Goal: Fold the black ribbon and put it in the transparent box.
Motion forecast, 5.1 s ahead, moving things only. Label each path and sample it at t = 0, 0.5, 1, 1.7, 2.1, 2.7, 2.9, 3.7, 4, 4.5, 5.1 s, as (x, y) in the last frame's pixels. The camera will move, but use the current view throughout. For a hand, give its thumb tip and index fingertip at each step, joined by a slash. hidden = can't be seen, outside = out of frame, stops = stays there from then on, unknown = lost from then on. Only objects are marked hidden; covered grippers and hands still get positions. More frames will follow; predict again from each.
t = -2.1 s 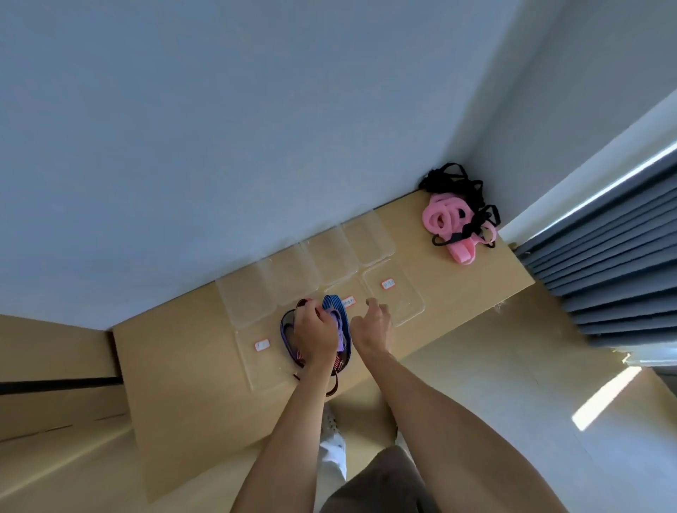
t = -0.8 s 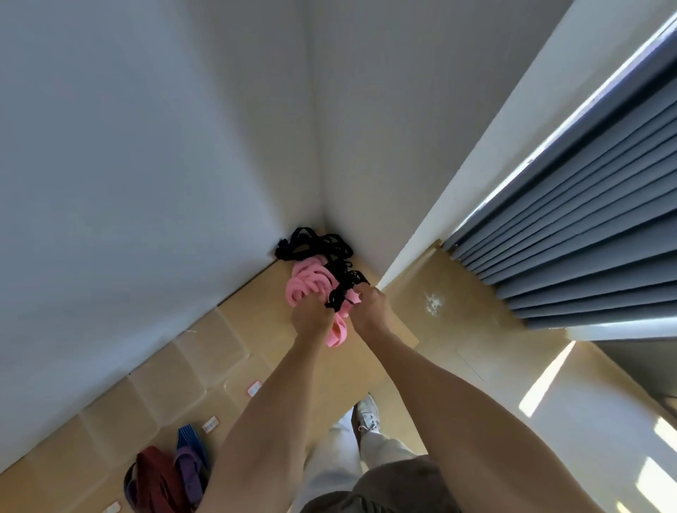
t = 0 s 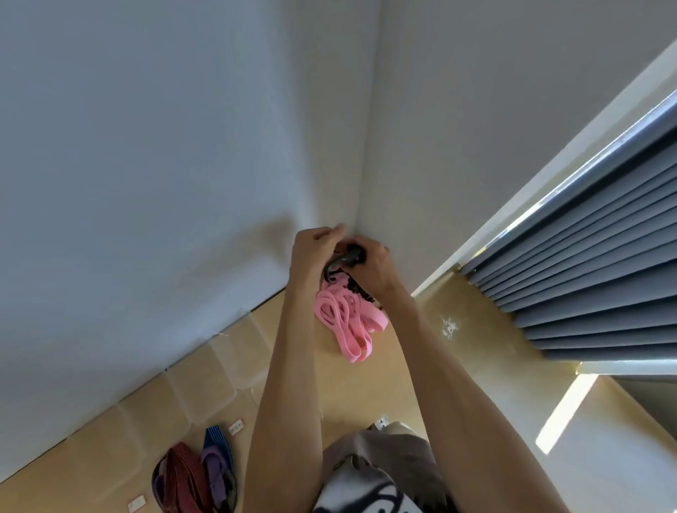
black strap with hooks: (347, 259) (341, 292) (353, 320) (327, 291) (334, 281) (342, 297) (333, 294) (263, 457) outside outside outside
right hand: (350, 263)/(343, 250) (304, 270)/(319, 280) (384, 267)/(388, 261) (340, 269)/(331, 288) (339, 250)/(335, 268) (344, 256)/(337, 272) (332, 273)/(326, 291) (231, 469)/(231, 487) outside outside outside

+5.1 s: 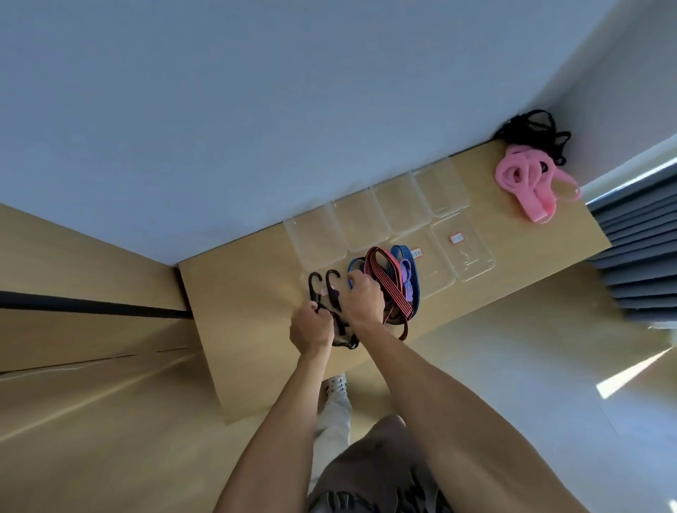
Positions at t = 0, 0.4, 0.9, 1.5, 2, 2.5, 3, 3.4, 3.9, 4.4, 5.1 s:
black strap with hooks: (533, 132) (533, 132) (533, 132) (548, 138) (533, 146) (579, 101) (635, 89) (632, 111) (627, 126) (622, 135) outside
left hand: (316, 311)/(320, 320) (445, 230)/(438, 205) (621, 141)/(626, 130) (575, 121)/(580, 107) (558, 125)/(545, 124) (650, 52)/(665, 49) outside outside (640, 104)/(655, 120) (639, 136)/(648, 147) outside
right hand: (353, 290)/(348, 287) (505, 247)/(506, 222) (662, 156)/(650, 143) (607, 144)/(596, 132) (588, 132)/(577, 125) (620, 79)/(617, 70) outside outside outside outside outside

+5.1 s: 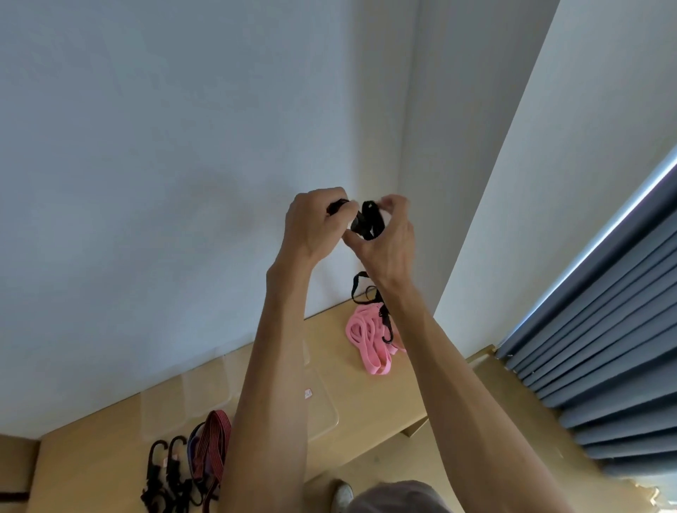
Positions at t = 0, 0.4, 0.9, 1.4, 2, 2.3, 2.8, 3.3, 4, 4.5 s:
black strap with hooks: (366, 225) (361, 290) (365, 296) (345, 265) (337, 254) (347, 248) (337, 278) (351, 304) (295, 342) (202, 429)
left hand: (349, 206)/(341, 223) (350, 222)/(353, 219) (344, 284)/(353, 268) (365, 213)/(375, 209) (350, 186)/(356, 175) (297, 245)/(295, 238) (356, 304)/(367, 323) (320, 282)/(340, 291) (274, 309)/(277, 314) (175, 416)/(171, 421)
right hand: (341, 232)/(379, 208) (352, 202)/(357, 210) (408, 299)/(406, 303) (352, 299)/(345, 264) (321, 283)/(324, 279) (356, 259)/(361, 265) (341, 264)/(338, 268) (353, 302)/(364, 305) (275, 382)/(283, 359) (193, 468)/(200, 458)

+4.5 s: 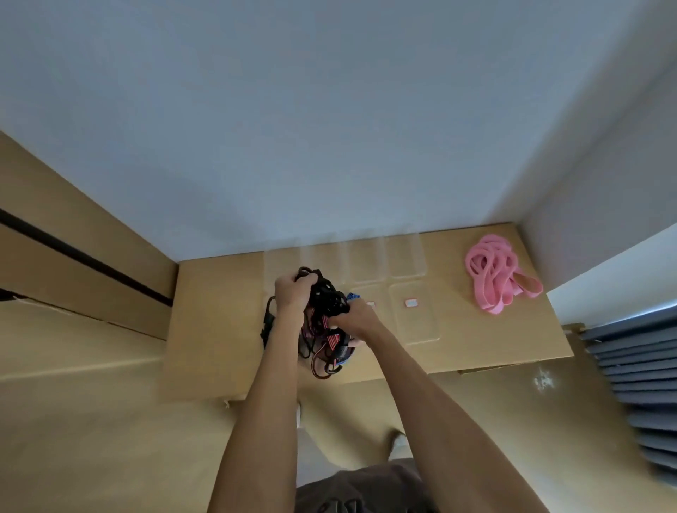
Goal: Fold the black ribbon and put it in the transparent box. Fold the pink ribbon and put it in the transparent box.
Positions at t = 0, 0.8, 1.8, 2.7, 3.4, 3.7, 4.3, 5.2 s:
black strap with hooks: (324, 299) (287, 326) (276, 323) stops
pink figure-eight band: hidden hidden hidden (506, 253) (507, 249) (504, 242) (512, 240) (528, 223)
left hand: (315, 280)/(314, 282) (260, 300)/(260, 311) (475, 262)/(479, 257) (511, 253)/(491, 260) (492, 246)/(491, 258) (492, 242)/(494, 241) (488, 242)/(487, 248) (518, 217)/(529, 214)
right hand: (330, 328)/(338, 322) (268, 338)/(300, 329) (512, 298)/(518, 282) (526, 271)/(520, 266) (527, 262)/(519, 256) (519, 255)/(508, 251) (542, 218)/(536, 224) (549, 216)/(546, 221)

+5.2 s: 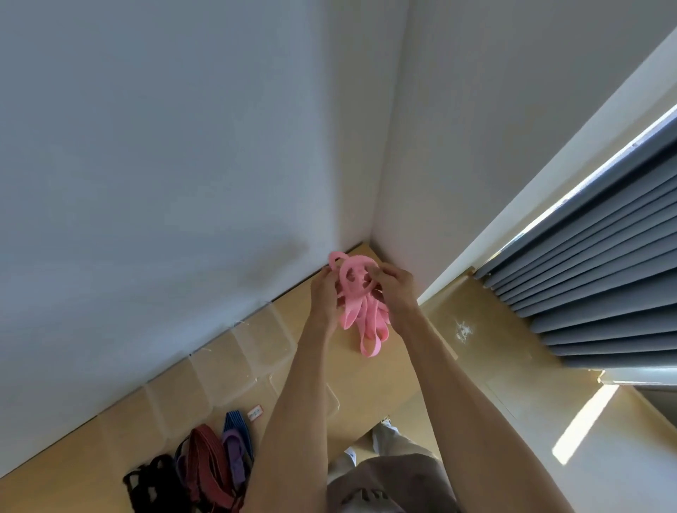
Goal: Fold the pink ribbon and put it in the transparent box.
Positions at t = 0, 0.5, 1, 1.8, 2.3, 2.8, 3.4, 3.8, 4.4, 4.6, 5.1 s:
pink figure-eight band: (352, 286) (347, 288) (346, 286) (341, 293) (341, 266) (349, 250) (355, 325) (351, 295) (338, 307) (321, 350) (310, 398)
left hand: (344, 278)/(350, 276) (342, 269)/(332, 269) (337, 264)/(334, 262) (328, 266)/(320, 264) (311, 249)/(306, 248) (333, 234)/(335, 234) (329, 347)/(327, 328) (345, 296)/(350, 287) (321, 299)/(330, 306) (304, 343)/(303, 342) (291, 384)/(291, 385)
right hand: (368, 271)/(366, 282) (370, 266)/(362, 273) (363, 262)/(357, 268) (351, 281)/(341, 268) (381, 275)/(370, 262) (347, 244)/(350, 234) (349, 284)/(346, 297) (359, 266)/(349, 276) (346, 283)/(340, 285) (328, 340)/(321, 337) (312, 387)/(310, 380)

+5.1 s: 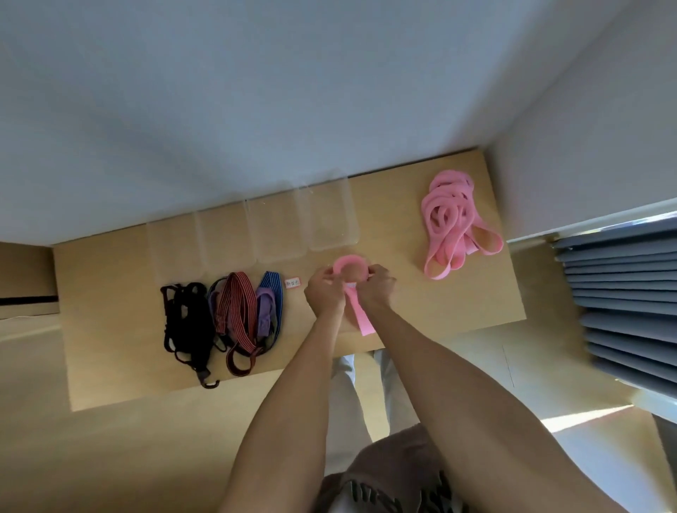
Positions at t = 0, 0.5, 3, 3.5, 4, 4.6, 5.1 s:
pink figure-eight band: (353, 293) (365, 314) stops
pink figure-eight band: hidden hidden (509, 253) (562, 260) (410, 325) (362, 300) (371, 313)
left hand: (340, 272)/(339, 273) (356, 228)/(361, 224) unknown
right hand: (362, 285)/(360, 277) (395, 246)/(393, 227) (521, 213)/(526, 214) (586, 181)/(583, 179) (404, 316)/(402, 326) (368, 306)/(370, 300) (426, 269)/(427, 250)

